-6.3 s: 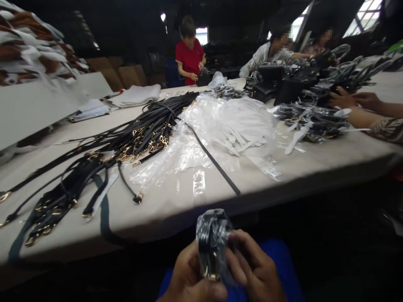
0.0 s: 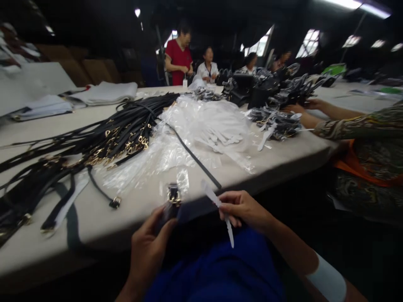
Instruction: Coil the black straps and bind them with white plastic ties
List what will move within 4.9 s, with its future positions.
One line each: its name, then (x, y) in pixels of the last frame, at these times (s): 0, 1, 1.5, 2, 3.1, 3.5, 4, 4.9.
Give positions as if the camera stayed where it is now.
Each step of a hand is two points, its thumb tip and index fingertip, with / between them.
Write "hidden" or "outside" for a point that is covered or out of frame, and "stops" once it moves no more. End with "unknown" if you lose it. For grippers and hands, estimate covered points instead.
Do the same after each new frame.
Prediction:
coiled black strap in clear wrap: (172, 204) (221, 222) (220, 226) (227, 230) (195, 181) (198, 179) stops
white plastic tie: (222, 211) (229, 239) (227, 241) (240, 253) (200, 195) (200, 194) (205, 189) (201, 182)
left hand: (175, 222)/(170, 211) (222, 243)/(227, 227) (219, 246)/(220, 232) (226, 252)/(215, 220) (190, 189)/(195, 186) (194, 189)/(196, 181) (200, 187)/(200, 179) (196, 182)/(197, 181)

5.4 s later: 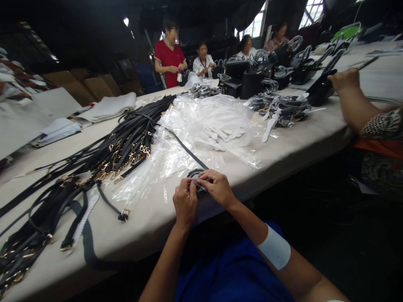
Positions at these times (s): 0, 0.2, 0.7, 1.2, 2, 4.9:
coiled black strap in clear wrap: (196, 180) (197, 179) (196, 180) (198, 182) (199, 181) (278, 146)
white plastic tie: (197, 182) (197, 182) (198, 181) (196, 187) (197, 182) (281, 139)
right hand: (197, 180)/(197, 183) (197, 180)/(198, 183) (200, 180)/(200, 177) (200, 183)/(198, 183) (198, 183)/(197, 189) (295, 134)/(289, 136)

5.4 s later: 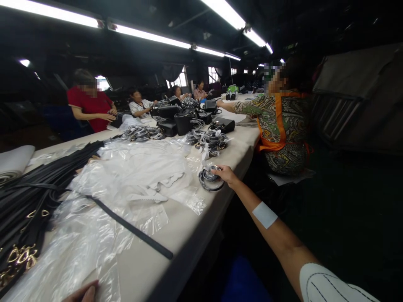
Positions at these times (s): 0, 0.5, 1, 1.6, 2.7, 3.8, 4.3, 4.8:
coiled black strap in clear wrap: (211, 177) (200, 203) outside outside outside outside outside outside
white plastic tie: (212, 169) (202, 189) outside outside outside outside outside outside
right hand: (211, 169)/(212, 167) (206, 188)/(204, 177) outside outside outside outside outside outside

